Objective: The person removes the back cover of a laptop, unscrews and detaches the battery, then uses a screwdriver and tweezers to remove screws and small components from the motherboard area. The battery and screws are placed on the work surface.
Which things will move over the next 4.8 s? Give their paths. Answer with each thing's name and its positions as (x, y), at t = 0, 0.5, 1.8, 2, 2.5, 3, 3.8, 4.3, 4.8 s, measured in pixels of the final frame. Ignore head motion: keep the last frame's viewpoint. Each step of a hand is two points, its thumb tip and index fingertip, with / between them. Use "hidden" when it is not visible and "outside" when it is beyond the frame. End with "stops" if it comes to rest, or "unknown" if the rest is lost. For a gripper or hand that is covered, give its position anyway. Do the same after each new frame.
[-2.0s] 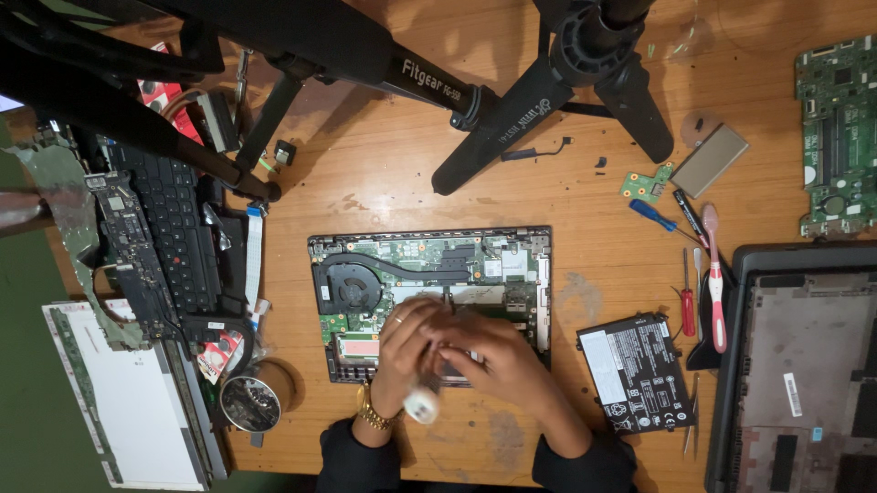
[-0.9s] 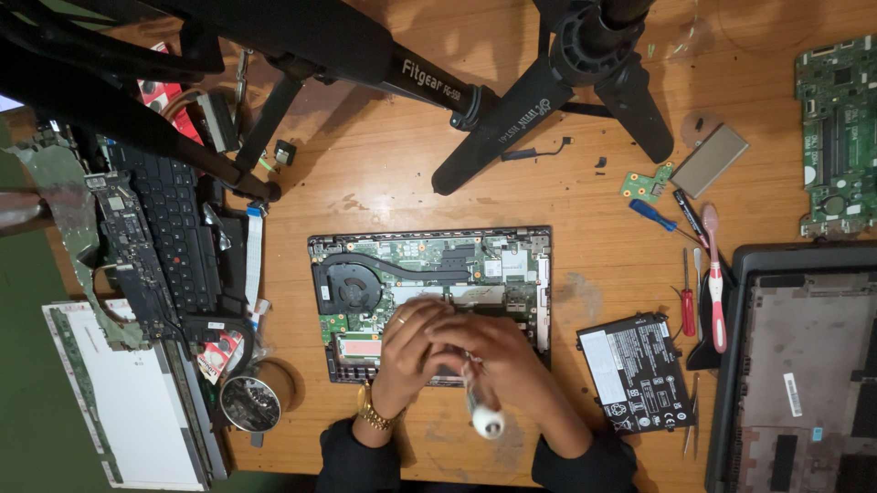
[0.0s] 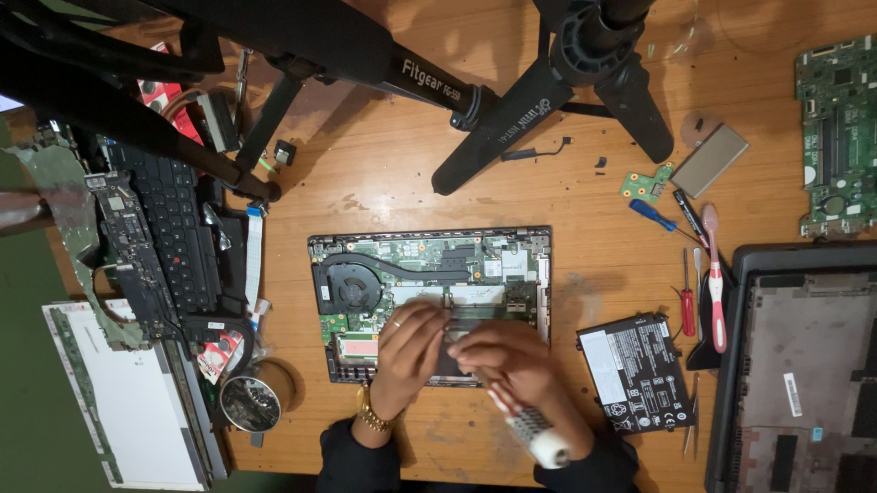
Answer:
screwdriver with stars-and-stripes handle: (493, 388) (564, 350) (586, 333) (610, 327) (609, 295) (617, 287) (689, 315) (674, 322) (674, 322)
laptop with exposed motherboard: (433, 307) (433, 307) (433, 307) (433, 307) (433, 307) (433, 309) (432, 310) (423, 336) (423, 336)
metal tweezers: (692, 418) (692, 418) (692, 418) (692, 418) (692, 418) (692, 418) (692, 418) (694, 417) (715, 445)
left hand: (448, 324)/(449, 313) (314, 299)/(304, 285) (381, 302)/(333, 262) (378, 301)/(336, 262) (416, 316)/(375, 269) (477, 319)/(435, 252) (476, 321)/(435, 254) (464, 347)/(424, 281) (464, 349)/(424, 283)
right hand: (459, 359)/(461, 355) (521, 328)/(517, 328) (542, 328)/(532, 318) (573, 322)/(563, 310) (567, 294)/(559, 284) (567, 325)/(568, 319) (687, 355)/(706, 344) (683, 442)/(702, 428) (697, 436)/(694, 424)

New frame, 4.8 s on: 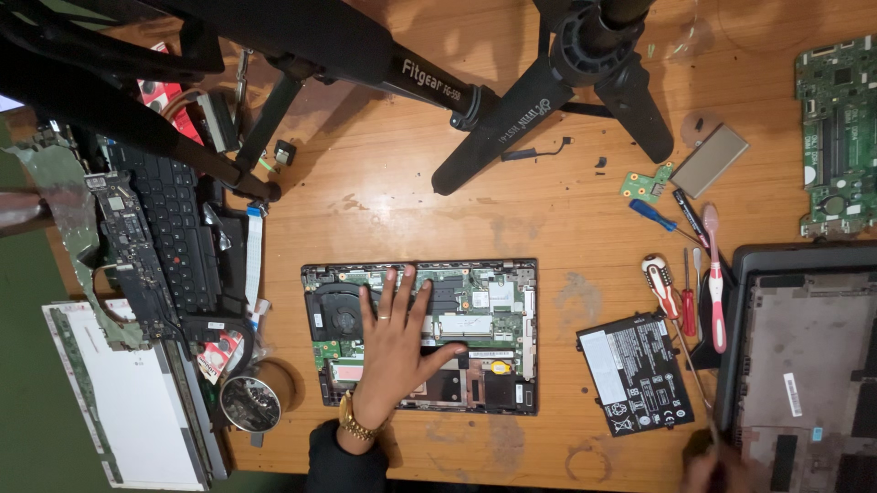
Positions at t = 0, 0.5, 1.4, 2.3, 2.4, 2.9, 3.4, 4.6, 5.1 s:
metal tweezers: (715, 445) (639, 465) (546, 321) (543, 312) (543, 311) (536, 324) (535, 325) (552, 291) (553, 290)
left hand: (464, 349)/(425, 283) (465, 349)/(425, 283) (459, 354)/(422, 284) (471, 297)/(470, 268) (470, 297)/(469, 268) (469, 298)/(461, 265) unknown
right hand: (697, 437)/(694, 425) (631, 453)/(622, 438) (518, 317)/(525, 302) (520, 314)/(526, 293) (519, 313)/(525, 295) (511, 317)/(518, 314) (511, 316)/(517, 313) (536, 298)/(542, 283) (534, 293)/(538, 282)

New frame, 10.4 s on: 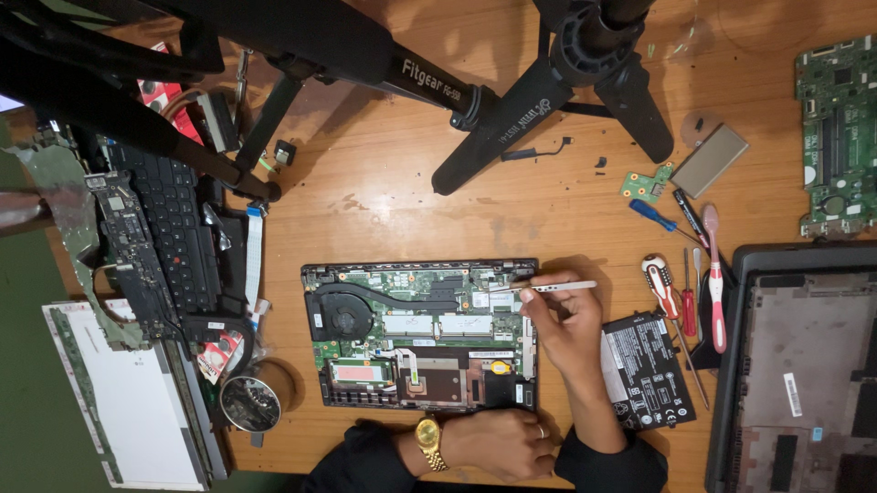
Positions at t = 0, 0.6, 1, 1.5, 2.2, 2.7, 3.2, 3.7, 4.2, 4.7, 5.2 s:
left hand: (537, 469)/(535, 454) (536, 469)/(532, 455) (537, 467)/(535, 451) (534, 468)/(531, 451) (536, 469)/(535, 454) (537, 471)/(534, 455) (550, 488)/(529, 461) (451, 307)/(444, 273) (469, 309)/(462, 274) stops

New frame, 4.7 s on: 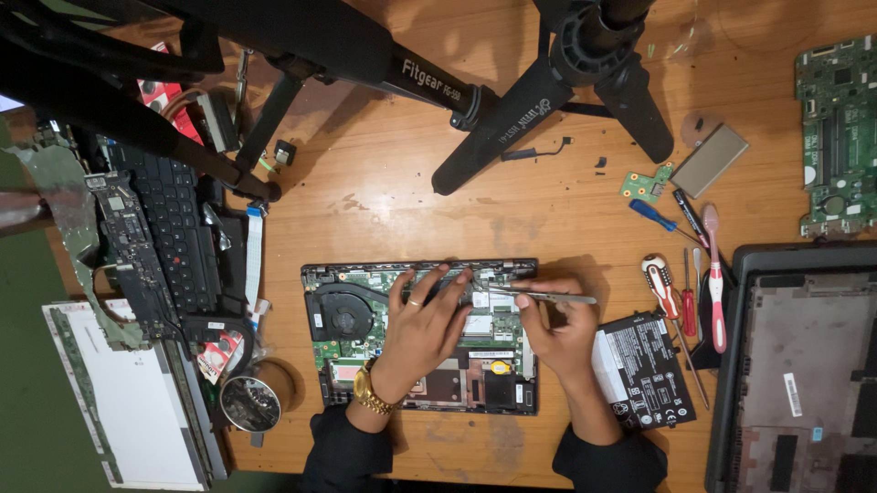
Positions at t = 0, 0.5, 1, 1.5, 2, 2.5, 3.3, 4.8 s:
left hand: (469, 309)/(464, 276) (469, 308)/(464, 279) (469, 308)/(464, 279) (469, 308)/(465, 275) (470, 309)/(467, 275) (468, 308)/(469, 281) (467, 306)/(470, 285) (470, 292)/(479, 284)

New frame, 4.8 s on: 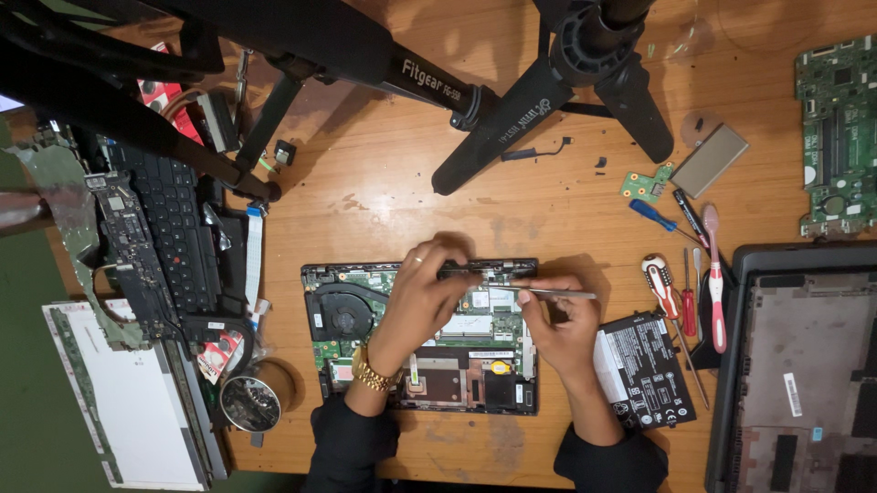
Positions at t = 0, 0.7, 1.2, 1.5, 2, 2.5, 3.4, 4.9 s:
metal tweezers: (544, 290) (561, 305) (548, 315) stops
right hand: (524, 295)/(534, 287) (539, 308)/(544, 296) (535, 317)/(542, 307) (529, 316)/(534, 305) stops

